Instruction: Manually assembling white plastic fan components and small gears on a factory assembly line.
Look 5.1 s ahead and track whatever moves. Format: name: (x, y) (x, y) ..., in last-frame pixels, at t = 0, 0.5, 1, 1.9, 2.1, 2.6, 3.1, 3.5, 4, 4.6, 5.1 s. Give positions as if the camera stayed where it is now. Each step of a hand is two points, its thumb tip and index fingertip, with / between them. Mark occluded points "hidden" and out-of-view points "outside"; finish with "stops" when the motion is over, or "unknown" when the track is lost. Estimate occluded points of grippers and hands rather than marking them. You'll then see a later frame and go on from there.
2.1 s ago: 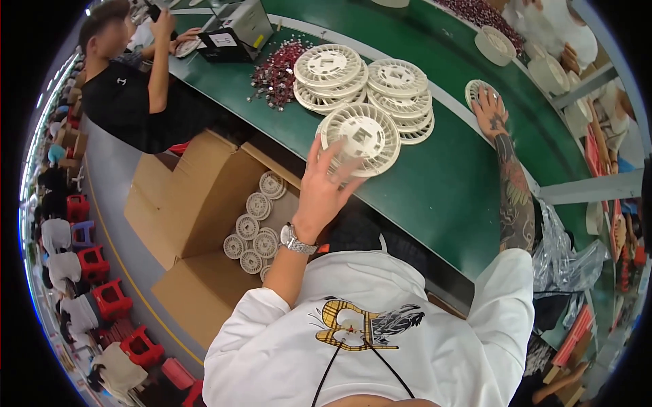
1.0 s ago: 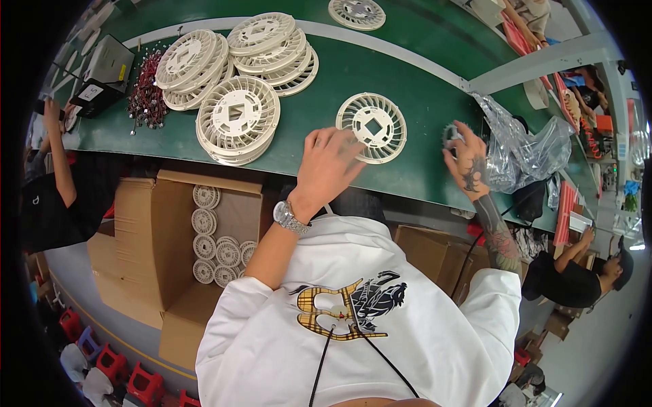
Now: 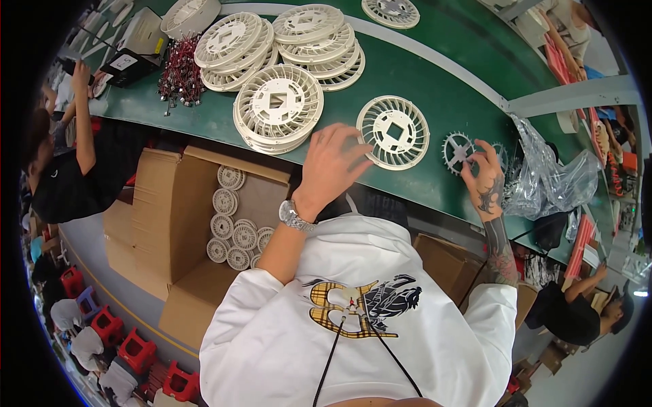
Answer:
white round fan grille: (393, 132) (389, 132) (391, 134) (422, 139) (423, 141) (411, 162) (409, 162) (408, 164) (407, 160) (434, 30) (428, 34)
white round fan grille: (279, 101) (279, 101) (279, 101) (279, 101) (279, 101) (279, 101) (279, 101) (279, 101) (279, 101) (280, 104) (395, 150)
shiny toothed gear ring: (458, 153) (459, 153) (463, 156) (447, 164) (440, 157) (423, 161) (413, 163) (412, 163) (410, 164) (437, 30) (431, 28)
left hand: (367, 165)/(369, 150) (373, 175)/(383, 162) (366, 162)/(379, 142) (384, 168)/(397, 161) (393, 174)/(405, 158) (389, 192)/(388, 169) (388, 194)/(387, 173) (386, 195)/(385, 174) (387, 194)/(378, 177) (303, 147)/(297, 123) (374, 192)/(387, 173)
right hand: (465, 166)/(470, 161) (469, 165)/(472, 159) (470, 169)/(474, 163) (461, 176)/(464, 166) (456, 167)/(456, 156) (445, 168)/(444, 158) (434, 171)/(433, 158) (432, 169)/(431, 156) (427, 176)/(427, 160) (431, 32)/(446, 21) (482, 116)/(488, 108)

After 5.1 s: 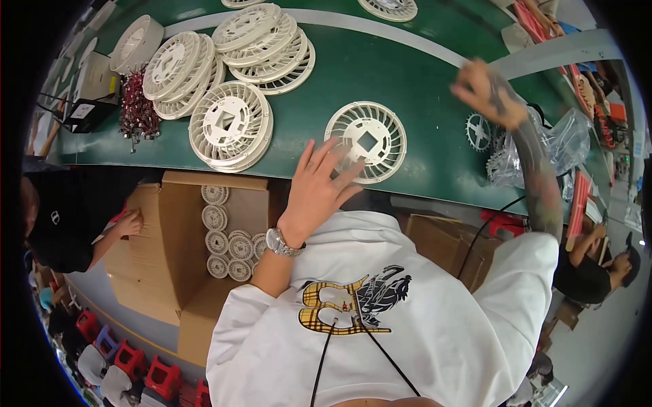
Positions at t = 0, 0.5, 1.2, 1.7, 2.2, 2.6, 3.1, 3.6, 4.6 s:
white round fan grille: (366, 141) (366, 142) (361, 148) (371, 144) (370, 165) (360, 168) (354, 172) (373, 71) outside
white round fan grille: (229, 122) (229, 122) (229, 122) (229, 122) (229, 122) (229, 122) (229, 122) (229, 122) (349, 136)
shiny toothed gear ring: (479, 131) (441, 145) (445, 141) (442, 150) (373, 166) (364, 167) (358, 170) (374, 69) outside
left hand: (351, 188)/(360, 167) (358, 182)/(366, 162) (352, 180)/(358, 167) (364, 171)/(380, 163) (344, 174)/(356, 161) (347, 175)/(355, 162) (356, 187)/(353, 163) (284, 161)/(266, 143) (346, 179)/(348, 160)
right hand: (458, 89)/(463, 79) (437, 165)/(443, 156) (457, 148)/(462, 147) (457, 154)/(461, 145) (407, 156)/(403, 145) (406, 157)/(403, 147) (401, 161)/(398, 149) (385, 72)/(397, 39) (498, 172)/(501, 163)

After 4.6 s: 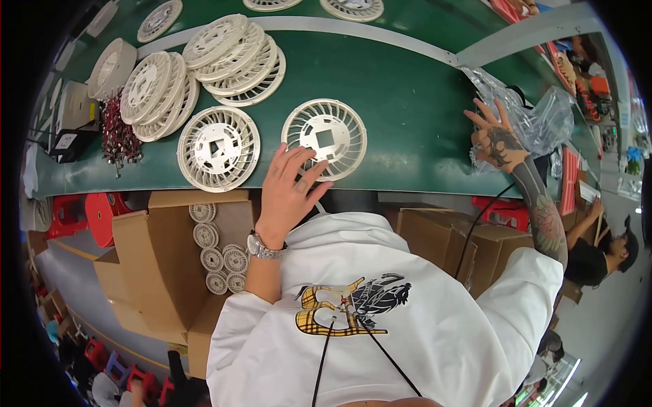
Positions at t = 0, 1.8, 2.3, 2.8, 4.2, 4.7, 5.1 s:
shiny toothed gear ring: hidden hidden (344, 52) (344, 52) (344, 52) (373, 86) (373, 91)
right hand: (483, 157)/(484, 147) (455, 87)/(459, 82) (472, 71)/(480, 70) (470, 71)/(469, 63) (410, 70)/(407, 52) (388, 97)/(392, 88) (396, 96)/(399, 86)

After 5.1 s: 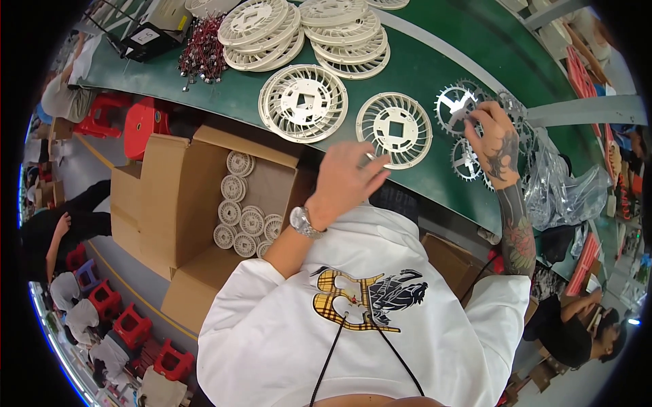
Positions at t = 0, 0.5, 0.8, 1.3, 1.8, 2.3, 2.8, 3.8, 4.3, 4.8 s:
white round fan grille: (394, 130) (402, 144) (399, 149) (395, 149) (389, 133) (423, 34) (421, 1) outside stops
white round fan grille: (304, 103) (304, 103) (304, 103) (304, 103) (304, 103) (306, 107) (380, 138) (391, 123) stops
shiny toothed gear ring: (456, 109) (405, 146) (401, 147) (398, 148) (392, 133) (424, 33) (422, 1) outside stops
shiny toothed gear ring: (469, 97) (469, 97) (469, 97) (469, 97) (469, 97) (469, 97) (469, 97) (444, 112) (446, 114) (456, 109)
left hand: (384, 174)/(389, 156) (379, 179)/(386, 161) (378, 180)/(381, 162) (378, 182)/(380, 162) (339, 165)/(333, 148) (313, 151)/(310, 133) (368, 181)/(370, 167) (382, 162)/(383, 150) (376, 167)/(385, 148) (410, 162)/(424, 145)
right hand: (469, 122)/(474, 115) (429, 152)/(427, 142) (429, 152)/(428, 143) (428, 157)/(423, 147) (392, 176)/(388, 117) (420, 46)/(436, 19) (425, 17)/outside (462, 110)/(463, 105) (459, 124)/(462, 117) (467, 122)/(470, 113)

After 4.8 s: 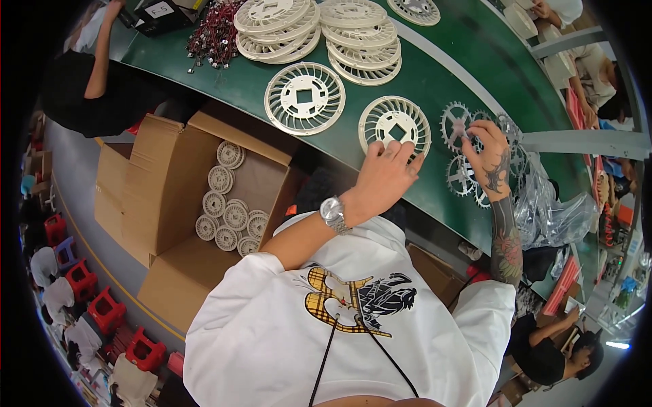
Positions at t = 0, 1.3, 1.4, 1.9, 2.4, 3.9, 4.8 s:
white round fan grille: (394, 131) (398, 145) (397, 145) (433, 54) (413, 14) stops
white round fan grille: (305, 98) (305, 98) (305, 98) (301, 98) (355, 129) (381, 129) (403, 158)
shiny toothed gear ring: (457, 127) (400, 144) (399, 144) (435, 53) (417, 12) stops
shiny toothed gear ring: hidden (485, 129) (485, 129) (485, 129) (485, 129) (452, 131) (405, 158)
left hand: (407, 172)/(423, 158) (378, 173)/(376, 150) (378, 174)/(375, 151) (328, 142)/(323, 121) (350, 177)/(349, 161) (365, 169)/(366, 156) (381, 190)/(381, 161)
right hand: (466, 141)/(471, 132) (424, 154)/(422, 143) (424, 159)/(421, 146) (429, 61)/(445, 42) (469, 36)/(476, 27) (464, 142)/(465, 133) (427, 166)/(424, 156)

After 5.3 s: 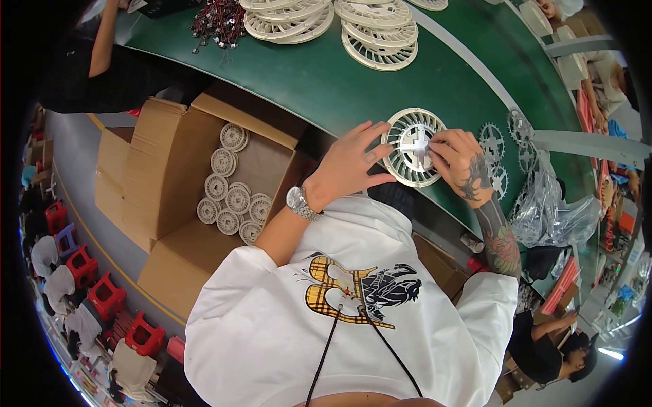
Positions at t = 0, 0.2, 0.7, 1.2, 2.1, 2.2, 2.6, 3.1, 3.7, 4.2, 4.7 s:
white round fan grille: (416, 147) (414, 147) (414, 146) (422, 115) (470, 17) (463, 21) (463, 21) (463, 21) (463, 21) (463, 21) hidden
white round fan grille: outside outside outside outside (391, 47) (391, 54) (401, 118) (385, 129) (393, 132) (420, 146) (420, 145)
shiny toothed gear ring: (417, 147) (416, 147) (416, 147) (420, 116) (465, 17) (460, 18) (460, 18) hidden hidden hidden hidden
shiny toothed gear ring: (472, 167) (472, 167) (472, 167) (472, 167) (472, 167) (472, 167) (462, 171) (456, 165) (462, 154) (432, 143) (423, 146)
left hand: (392, 179)/(390, 149) (389, 178)/(387, 150) (388, 180)/(388, 153) (397, 101)/(401, 65) (384, 104)/(402, 70) (380, 97)/(395, 69) (389, 156)/(403, 149) (360, 166)/(374, 159) (380, 174)/(395, 163) (389, 173)/(403, 162) (393, 175)/(401, 160)
right hand: (435, 154)/(433, 146) (433, 155)/(432, 146) (436, 151)/(434, 140) (413, 157)/(422, 105) (458, 56)/(461, 37) (465, 109)/(470, 96) (450, 188)/(455, 176) (472, 178)/(475, 170) (472, 170)/(477, 164) (449, 158)/(454, 148) (441, 162)/(444, 152)

